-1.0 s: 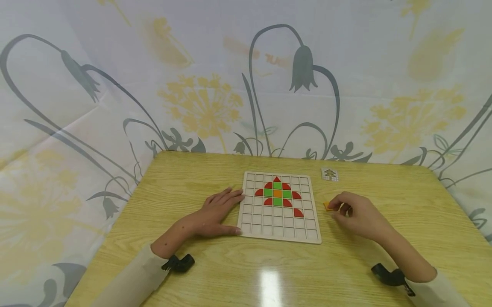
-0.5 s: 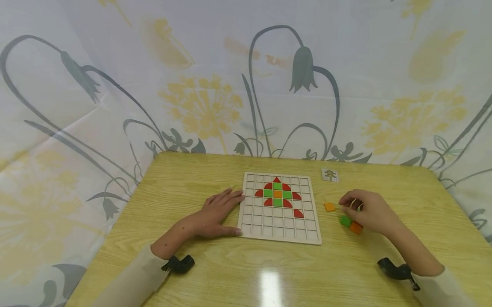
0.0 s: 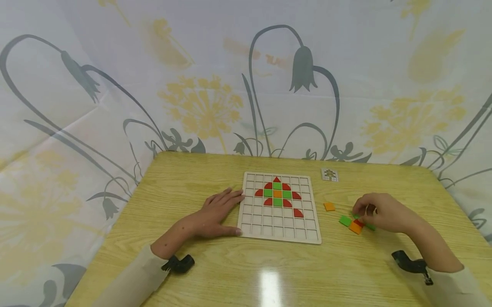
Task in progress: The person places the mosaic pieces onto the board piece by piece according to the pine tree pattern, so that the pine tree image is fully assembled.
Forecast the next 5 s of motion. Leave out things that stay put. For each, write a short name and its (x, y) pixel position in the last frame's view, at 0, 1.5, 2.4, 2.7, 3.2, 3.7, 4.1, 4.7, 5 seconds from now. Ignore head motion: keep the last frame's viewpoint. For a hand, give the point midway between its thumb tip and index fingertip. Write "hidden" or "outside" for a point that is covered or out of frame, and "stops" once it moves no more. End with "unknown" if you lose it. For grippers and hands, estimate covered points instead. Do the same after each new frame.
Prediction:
red quarter-circle mosaic piece: (359, 223) (356, 220) (315, 215) (303, 213) (287, 211) (273, 208) (261, 209) (258, 210) (257, 210)
right hand: (356, 215) (355, 221) (317, 214) (306, 213) (289, 209) (275, 208) (264, 206) (260, 207) (260, 208)

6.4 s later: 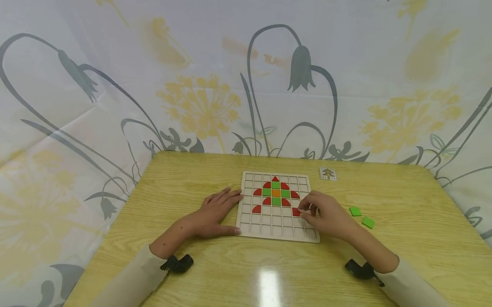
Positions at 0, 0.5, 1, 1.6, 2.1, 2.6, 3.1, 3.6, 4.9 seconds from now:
green square mosaic piece: (341, 218) (341, 218) (341, 218) (341, 217) (340, 219) (338, 218) (326, 216) (310, 214) (277, 212)
right hand: (302, 212) (321, 211) (335, 214) (338, 217) (340, 219) (340, 217) (329, 214) (313, 212) (280, 210)

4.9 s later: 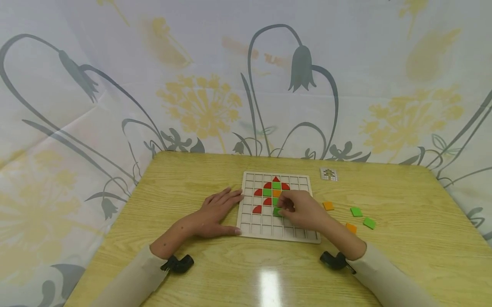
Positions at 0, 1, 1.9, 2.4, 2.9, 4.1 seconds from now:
green square mosaic piece: (278, 212) (266, 209) stops
right hand: (281, 210) (270, 207) (269, 208) (283, 209) (305, 209) (341, 207)

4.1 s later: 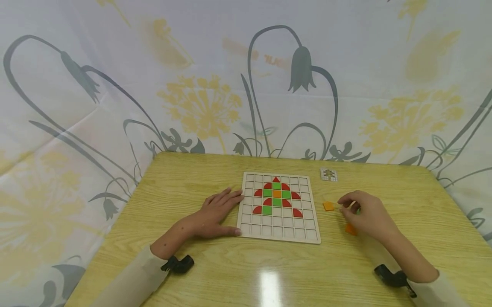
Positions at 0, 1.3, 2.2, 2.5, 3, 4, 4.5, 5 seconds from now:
green square mosaic piece: (354, 211) (351, 213) (350, 214) (349, 214) (337, 211) (308, 209) (298, 208) (289, 208)
right hand: (340, 207) (350, 215) (350, 215) (349, 213) (337, 209) (310, 207) (300, 206) (290, 205)

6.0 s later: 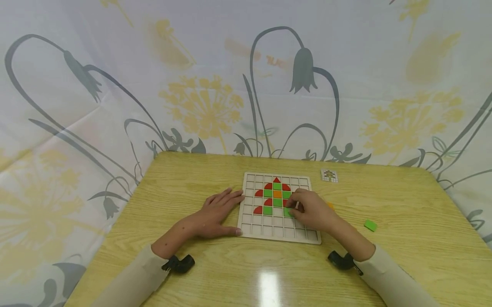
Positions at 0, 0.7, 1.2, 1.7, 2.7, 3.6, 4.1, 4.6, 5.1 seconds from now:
orange square mosaic piece: (351, 231) (351, 231) (351, 231) (351, 231) (350, 228) (346, 228) (331, 223) (313, 217) (300, 215)
right hand: (290, 209) (304, 211) (325, 211) (337, 211) (345, 228) (344, 227) (329, 220) (314, 215) (303, 212)

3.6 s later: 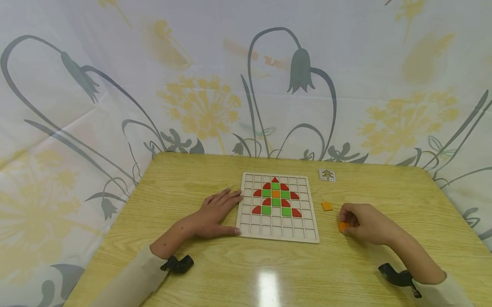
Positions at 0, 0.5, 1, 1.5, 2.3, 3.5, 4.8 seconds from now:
orange square mosaic piece: (344, 227) (329, 222) (311, 216) (298, 214) (284, 211) (277, 211) (276, 211)
right hand: (342, 226) (327, 219) (312, 214) (301, 211) (287, 209) (279, 208) (323, 211)

